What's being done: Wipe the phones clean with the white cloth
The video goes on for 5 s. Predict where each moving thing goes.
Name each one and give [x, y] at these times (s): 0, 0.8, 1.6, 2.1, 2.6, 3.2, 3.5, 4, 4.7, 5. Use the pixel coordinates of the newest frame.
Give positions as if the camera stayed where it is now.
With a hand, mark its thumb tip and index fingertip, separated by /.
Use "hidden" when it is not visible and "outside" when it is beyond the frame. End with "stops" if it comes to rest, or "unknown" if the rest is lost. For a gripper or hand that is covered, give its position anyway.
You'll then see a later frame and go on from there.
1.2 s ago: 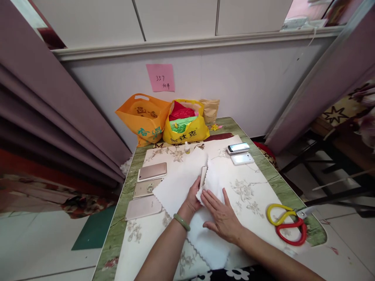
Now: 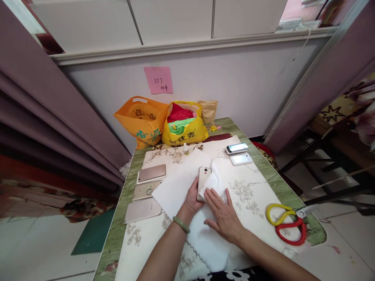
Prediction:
right hand: [204, 216]/[205, 192] [225, 184]/[221, 180] [204, 183]/[204, 182] [207, 191]/[209, 192] [208, 192]/[210, 193] [205, 192]/[207, 193] [207, 170]/[209, 171] [207, 169]/[208, 171] [206, 175]/[208, 177] [204, 192]/[207, 193]

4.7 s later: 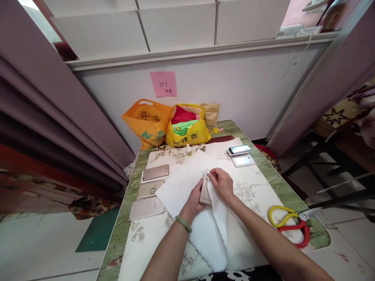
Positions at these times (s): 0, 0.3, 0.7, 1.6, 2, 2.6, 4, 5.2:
gold smartphone: [205, 190] [205, 184] [203, 182] [196, 184] [198, 185] [198, 186] [198, 186] [201, 189]
white cloth with zigzag edge: [198, 212] [200, 212] [200, 211] [202, 212] [202, 215] [202, 215] [204, 220] [203, 217]
left hand: [204, 179]/[211, 180] [204, 178]/[213, 180] [199, 177]/[207, 173] [196, 186]/[196, 180] [201, 189]/[199, 183] [201, 189]/[200, 182] [201, 189]/[198, 181] [203, 191]/[202, 184]
right hand: [208, 176]/[210, 177] [206, 192]/[209, 193] [219, 180]/[220, 182] [212, 190]/[219, 177] [210, 191]/[210, 183] [212, 189]/[211, 186] [217, 191]/[218, 177] [215, 189]/[218, 196]

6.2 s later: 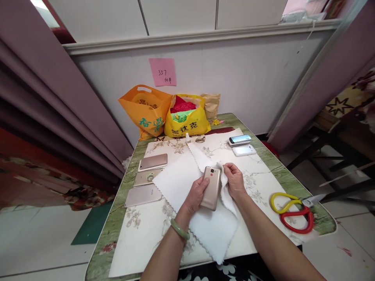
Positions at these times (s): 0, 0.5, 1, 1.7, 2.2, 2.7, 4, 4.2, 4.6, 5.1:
gold smartphone: [210, 188] [200, 178] [210, 187] [215, 190] [217, 185] [209, 184] [208, 187] [205, 196] [209, 187] [207, 187]
left hand: [209, 178]/[214, 179] [197, 173]/[202, 175] [209, 178]/[211, 176] [218, 183]/[219, 182] [222, 194]/[217, 186] [210, 193]/[208, 189] [209, 194]/[210, 189] [207, 195]/[209, 193] [208, 195]/[210, 189] [209, 194]/[210, 188]
right hand: [223, 167]/[225, 168] [209, 190]/[215, 187] [218, 172]/[221, 174] [218, 166]/[217, 171] [227, 161]/[222, 167] [246, 162]/[230, 159] [213, 168]/[214, 170] [207, 186]/[208, 187] [212, 172]/[213, 174] [214, 164]/[215, 168]

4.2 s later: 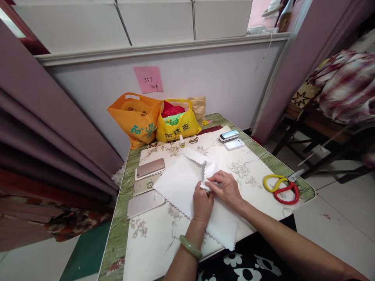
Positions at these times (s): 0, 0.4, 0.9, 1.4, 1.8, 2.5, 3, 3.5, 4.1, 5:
gold smartphone: [208, 190] [210, 181] [208, 181] [211, 179] stops
left hand: [210, 189]/[211, 186] [210, 188]/[211, 182] stops
right hand: [208, 179]/[209, 180] [211, 166]/[212, 168] [211, 159]/[213, 162] [224, 160]/[222, 168] [214, 169]/[220, 175] [215, 171]/[218, 174] [214, 172]/[220, 173] [214, 168]/[218, 171] [214, 169]/[218, 171] [220, 161]/[225, 168]

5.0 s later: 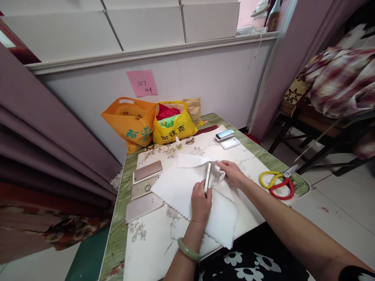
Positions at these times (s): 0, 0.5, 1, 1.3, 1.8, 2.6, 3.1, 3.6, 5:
gold smartphone: [207, 179] [206, 189] [206, 180] [206, 178] [207, 178] [206, 178] [206, 179] [205, 188] [207, 184]
white cloth with zigzag edge: [197, 196] [195, 198] [195, 196] [197, 196] [201, 195] [201, 188] [199, 190] [194, 193] [195, 196]
right hand: [215, 161]/[221, 168] [205, 186]/[206, 178] [212, 196]/[213, 190] [227, 180]/[227, 180] [226, 155]/[229, 156] [231, 162]/[234, 157] [222, 163]/[226, 166] [204, 183]/[205, 179] [208, 167]/[209, 169]

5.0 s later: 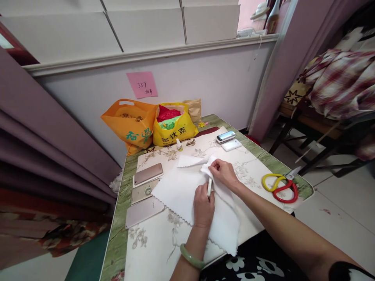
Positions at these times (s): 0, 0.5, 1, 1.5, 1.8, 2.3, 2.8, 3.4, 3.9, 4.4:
gold smartphone: [210, 187] [209, 185] [209, 180] [203, 182] [200, 180] [197, 190] [198, 195] [200, 194] [203, 182] [212, 189]
left hand: [210, 192]/[211, 184] [210, 192]/[210, 183] [210, 191]/[210, 184] [204, 186]/[198, 181] [197, 183]/[198, 181] [195, 185]/[199, 189] [196, 187]/[199, 192] [200, 189]/[200, 182] [199, 188]/[201, 182] [211, 200]/[207, 182]
right hand: [211, 169]/[212, 171] [211, 165]/[212, 168] [214, 168]/[214, 169] [214, 162]/[216, 166] [213, 163]/[213, 167] [200, 174]/[199, 175] [202, 182]/[200, 183] [204, 192]/[203, 186] [217, 172]/[217, 178] [231, 161]/[228, 166]

